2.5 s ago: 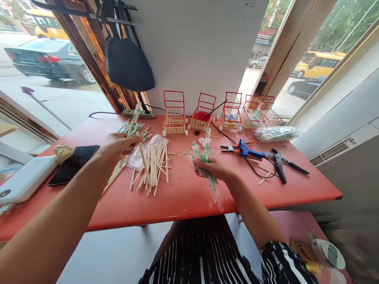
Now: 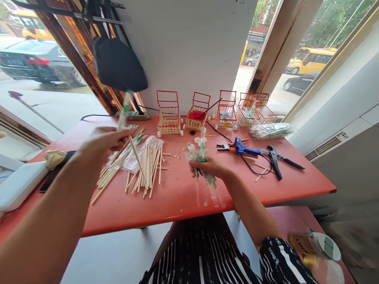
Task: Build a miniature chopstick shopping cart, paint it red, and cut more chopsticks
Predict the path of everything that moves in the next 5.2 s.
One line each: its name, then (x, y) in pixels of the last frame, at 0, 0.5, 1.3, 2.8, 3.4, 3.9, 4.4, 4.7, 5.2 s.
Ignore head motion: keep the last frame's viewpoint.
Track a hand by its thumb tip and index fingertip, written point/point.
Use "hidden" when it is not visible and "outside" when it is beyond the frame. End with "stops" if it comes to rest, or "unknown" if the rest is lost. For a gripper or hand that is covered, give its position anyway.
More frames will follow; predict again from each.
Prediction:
bunch of empty clear and green chopstick wrappers: (203, 165) (205, 164) (209, 157) (206, 161) (208, 158) (208, 158) (207, 158) (209, 156) (217, 152)
few chopsticks in green-printed sleeves: (121, 122) (151, 139) (196, 163) hidden hidden hidden hidden hidden hidden
few chopsticks in green-printed sleeves: hidden hidden hidden hidden hidden (106, 134) (134, 143) (183, 157) (186, 166)
right hand: (187, 163)/(193, 173) (198, 146)/(201, 154) (202, 138)/(201, 147) (194, 148)/(200, 157) (197, 147)/(197, 148) (201, 140)/(201, 147) (201, 140)/(200, 146) (205, 138)/(202, 143) (214, 130)/(212, 139)

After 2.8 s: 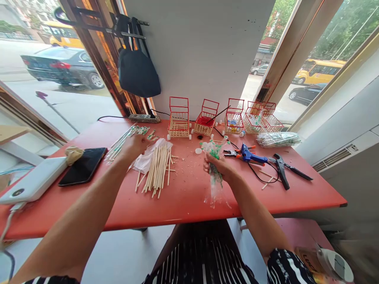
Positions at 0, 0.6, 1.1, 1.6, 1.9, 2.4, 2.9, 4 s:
bunch of empty clear and green chopstick wrappers: (214, 166) (216, 163) (217, 164) (215, 163) (217, 162) (225, 158) (218, 158) (214, 167)
few chopsticks in green-printed sleeves: hidden hidden (121, 135) (148, 145) (193, 161) (195, 170) (189, 161) (142, 130)
left hand: (152, 143)/(147, 146) (144, 142)/(131, 139) (128, 138)/(121, 138) (157, 148)/(148, 152) (199, 170)/(189, 171) (200, 182)/(191, 186) (200, 172)/(195, 176) (158, 135)/(154, 142)
right hand: (205, 153)/(208, 162) (207, 152)/(206, 153) (211, 145)/(209, 152) (211, 146)/(208, 151) (214, 144)/(210, 148) (223, 137)/(220, 145) (210, 147)/(207, 154) (207, 150)/(207, 158)

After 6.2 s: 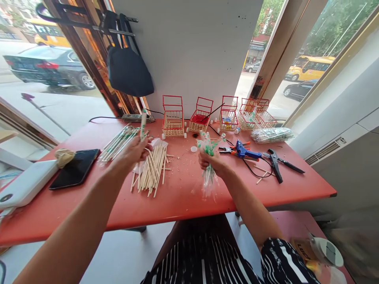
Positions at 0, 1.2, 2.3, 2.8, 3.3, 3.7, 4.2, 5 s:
bunch of empty clear and green chopstick wrappers: (208, 161) (203, 167) (209, 164) (209, 159) (210, 159) (211, 158) (218, 151) (206, 161)
few chopsticks in green-printed sleeves: (142, 134) (196, 156) hidden hidden hidden hidden hidden hidden
few chopsticks in green-printed sleeves: hidden hidden hidden hidden (128, 132) (138, 125) (195, 167) (167, 158)
left hand: (158, 139)/(155, 146) (188, 156)/(184, 158) (143, 140)/(137, 141) unknown
right hand: (199, 151)/(205, 157) (191, 161)/(193, 169) (196, 160)/(203, 163) (197, 153)/(200, 154) (199, 150)/(202, 153) (206, 141)/(208, 148) (210, 138)/(214, 144) (195, 154)/(195, 159)

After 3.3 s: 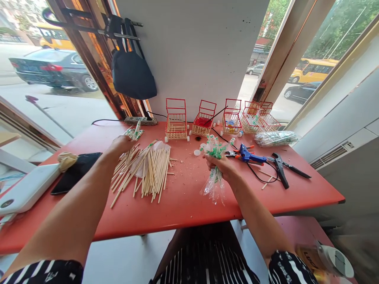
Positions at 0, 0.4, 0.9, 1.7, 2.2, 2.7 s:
bunch of empty clear and green chopstick wrappers: (215, 164) (216, 163) (222, 156) (211, 166) (206, 180) (211, 169)
few chopsticks in green-printed sleeves: (131, 136) (142, 130) (200, 173) (172, 163) (120, 134) (140, 140)
left hand: (137, 143)/(134, 141) (152, 130)/(150, 134) (210, 174)/(205, 178) (187, 162)/(184, 166) (139, 131)/(136, 139) (151, 140)/(148, 146)
right hand: (204, 155)/(206, 158) (211, 146)/(212, 152) (215, 143)/(218, 148) (200, 159)/(199, 164) (191, 183)/(197, 189) (205, 158)/(207, 165)

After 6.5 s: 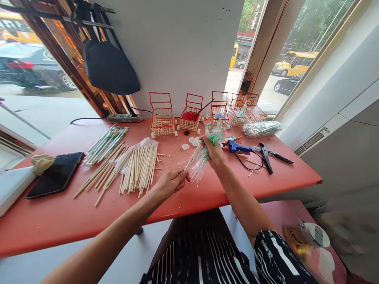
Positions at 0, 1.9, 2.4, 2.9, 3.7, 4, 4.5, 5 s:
bunch of empty clear and green chopstick wrappers: (208, 148) (199, 156) (200, 156) (201, 153) (209, 147) (201, 151) (192, 165) (193, 169)
few chopsticks in green-printed sleeves: hidden (110, 136) (113, 135) (112, 128) (189, 162) (190, 163) (167, 135) (123, 131)
left hand: (193, 170)/(188, 180) (118, 145)/(112, 143) (125, 145)/(110, 139) (114, 134)/(111, 131) (192, 171)/(186, 178) (194, 170)/(189, 181) (179, 139)/(171, 147) (140, 129)/(128, 139)
right hand: (203, 131)/(203, 139) (187, 154)/(197, 155) (189, 152)/(199, 152) (187, 147)/(199, 149) (199, 135)/(200, 140) (189, 145)/(196, 150) (177, 169)/(182, 173) (180, 174)/(186, 178)

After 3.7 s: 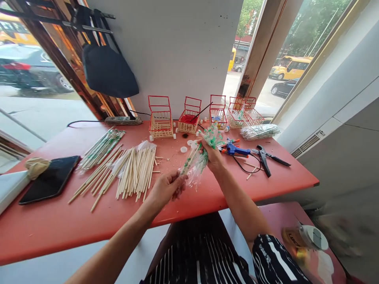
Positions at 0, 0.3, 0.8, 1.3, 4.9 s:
bunch of empty clear and green chopstick wrappers: (206, 150) (199, 154) (189, 168) (191, 172) (201, 153)
few chopsticks in green-printed sleeves: (187, 166) (187, 166) (164, 138) (119, 134) hidden
left hand: (189, 175)/(183, 181) (191, 173)/(186, 184) (176, 142)/(168, 151) (137, 132)/(124, 142) (120, 136)/(113, 133)
right hand: (197, 138)/(198, 143) (187, 148)/(193, 153) (174, 173)/(179, 176) (177, 178)/(183, 181) (189, 148)/(198, 149)

